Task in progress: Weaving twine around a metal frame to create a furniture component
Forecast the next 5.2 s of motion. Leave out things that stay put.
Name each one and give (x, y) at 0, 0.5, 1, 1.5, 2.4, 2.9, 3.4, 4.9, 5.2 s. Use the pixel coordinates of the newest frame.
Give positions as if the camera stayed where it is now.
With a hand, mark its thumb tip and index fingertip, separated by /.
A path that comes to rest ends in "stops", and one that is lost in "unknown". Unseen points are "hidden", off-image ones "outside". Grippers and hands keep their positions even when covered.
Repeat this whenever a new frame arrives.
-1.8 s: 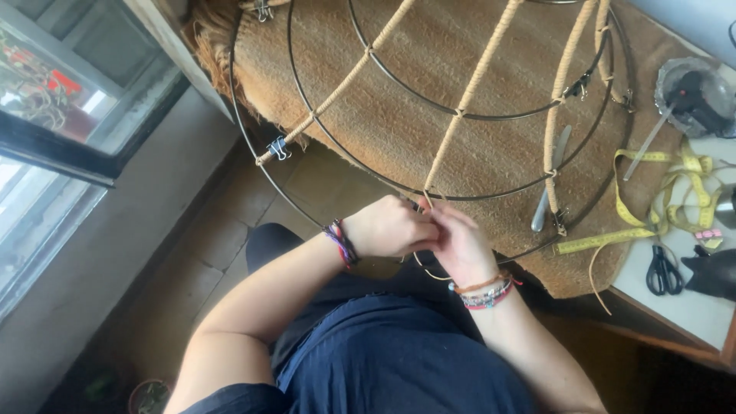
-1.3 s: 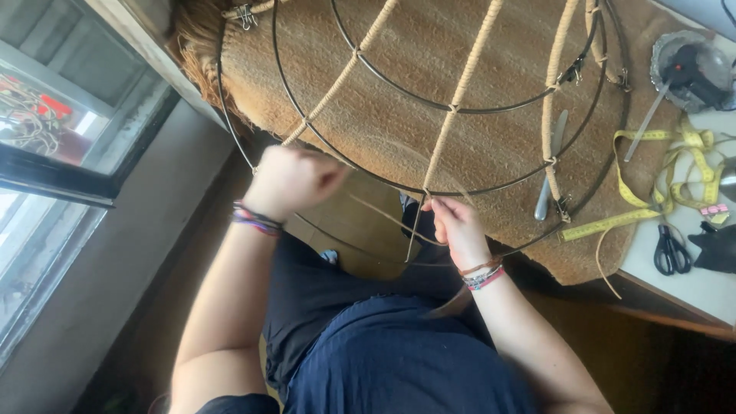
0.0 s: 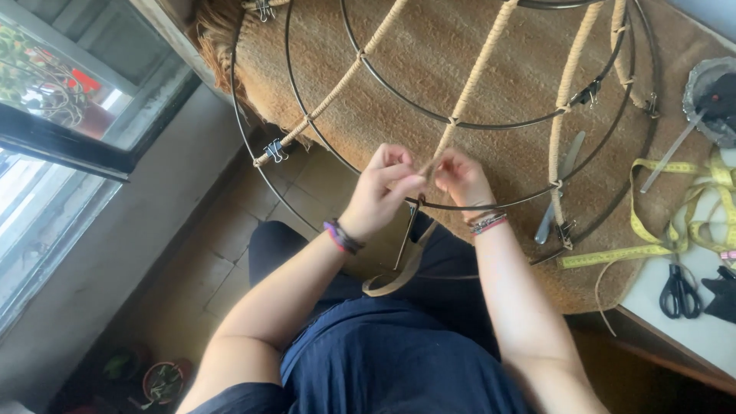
tan twine strand: (412, 259) (414, 258) (418, 267) (402, 271) (313, 222) (428, 276) (373, 277) (429, 251) (427, 258)
left hand: (422, 178)/(424, 187) (379, 207)/(379, 235) (403, 237)/(400, 252) (409, 200)/(404, 207) (311, 191)/(288, 213) (431, 232)/(431, 227) (391, 196)/(387, 212) (414, 219)/(414, 235) (409, 218)/(410, 234)
right hand: (432, 169)/(437, 168) (439, 237)/(463, 191) (465, 202)/(457, 218) (419, 212)/(411, 191) (436, 209)/(430, 220) (451, 288)/(451, 285) (435, 227)/(427, 212) (441, 239)/(469, 252) (457, 272)/(457, 270)

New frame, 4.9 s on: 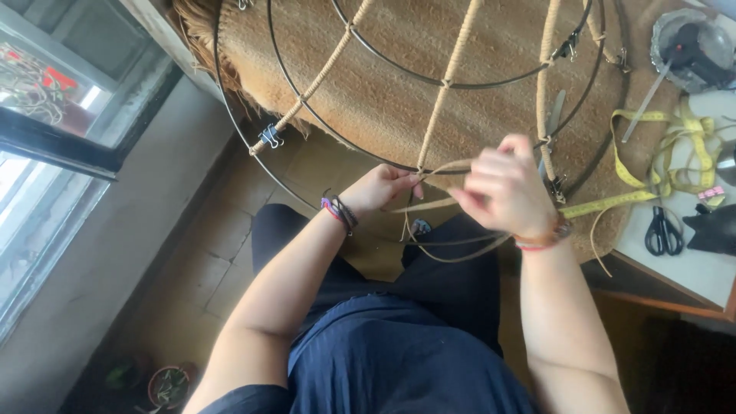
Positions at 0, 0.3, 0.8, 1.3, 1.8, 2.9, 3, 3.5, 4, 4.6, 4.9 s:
tan twine strand: (437, 205) (435, 214) (441, 222) (382, 244) (363, 226) (477, 225) (462, 241) (380, 229) (443, 208) (434, 210) (434, 224)
left hand: (418, 179)/(419, 195) (414, 178)/(416, 194) (416, 187)/(426, 187) (395, 181)/(394, 183) (401, 173)/(393, 180) (422, 177)/(426, 195) (416, 181)/(419, 199) (412, 174)/(404, 178) (428, 169)/(422, 195) (417, 183)/(418, 197) (415, 184)/(414, 199)
right hand: (450, 188)/(477, 198) (466, 222)/(465, 221) (412, 234)/(422, 238) (411, 234)/(399, 217) (417, 174)/(416, 187) (558, 203)/(568, 251) (529, 211)/(543, 240) (418, 175)/(413, 180) (424, 243)/(419, 241) (450, 193)/(473, 207) (472, 213)/(481, 234)

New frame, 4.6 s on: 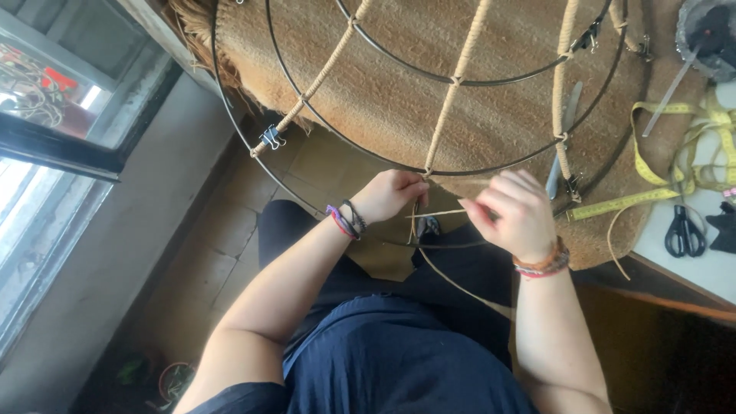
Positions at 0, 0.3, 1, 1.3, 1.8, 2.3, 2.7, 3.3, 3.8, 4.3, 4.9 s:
tan twine strand: (443, 215) (443, 230) (405, 250) (399, 250) (382, 237) (356, 237) (457, 195) (407, 261) (357, 235) (432, 224) (405, 292)
left hand: (426, 186)/(426, 201) (423, 187)/(422, 203) (423, 187)/(426, 201) (427, 190)/(429, 191) (406, 174)/(397, 190) (328, 142)/(318, 145) (417, 165)/(443, 190) (395, 178)/(396, 190) (354, 151)/(340, 159) (418, 165)/(434, 197) (409, 181)/(403, 189)
right hand: (461, 199)/(485, 213) (485, 221)/(493, 243) (437, 228)/(443, 205) (444, 208)/(443, 207) (430, 183)/(424, 170) (426, 182)/(422, 186) (436, 253)/(428, 249) (461, 223)/(456, 211) (420, 186)/(416, 189) (427, 257)/(420, 255) (455, 282)/(451, 225)

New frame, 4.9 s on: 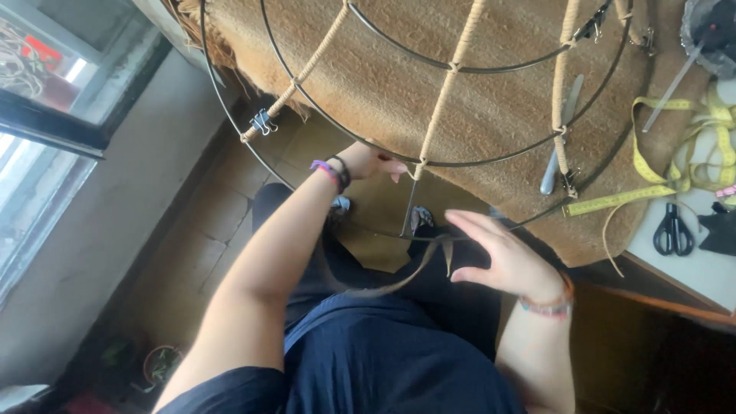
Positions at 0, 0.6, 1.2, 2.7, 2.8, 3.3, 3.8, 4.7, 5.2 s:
tan twine strand: (397, 282) (373, 237) (435, 243) (389, 284) (410, 185) (431, 216) (385, 261) (437, 226) (412, 216)
left hand: (404, 169)/(397, 176) (391, 176)/(387, 189) (407, 176)/(404, 192) (421, 177)/(412, 184) (419, 177)/(413, 183) (409, 162)/(431, 197) (407, 178)/(403, 192) (427, 193)/(418, 207) (415, 189)/(408, 202)
right hand: (448, 271)/(445, 213) (427, 195)/(436, 198) (537, 287)/(527, 266) (417, 190)/(404, 170) (408, 188)/(403, 188) (413, 253)/(420, 246) (485, 234)/(499, 229) (436, 272)/(441, 269) (445, 184)/(480, 149)

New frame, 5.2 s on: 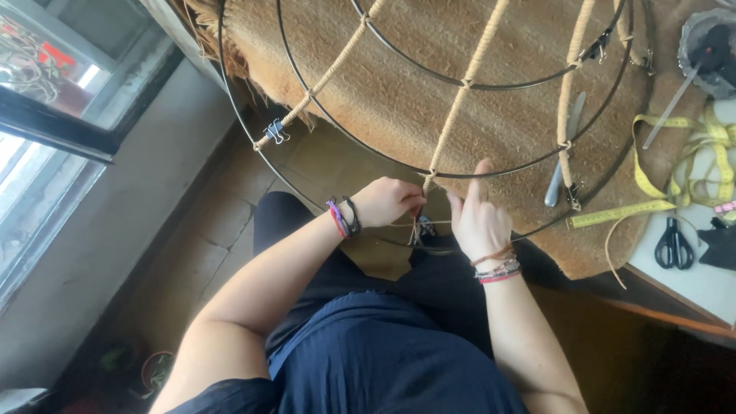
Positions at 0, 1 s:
tan twine strand: (420, 224) (394, 240)
left hand: (424, 198)/(417, 211) (403, 200)/(403, 209)
right hand: (452, 193)/(487, 160) (405, 248)/(412, 247)

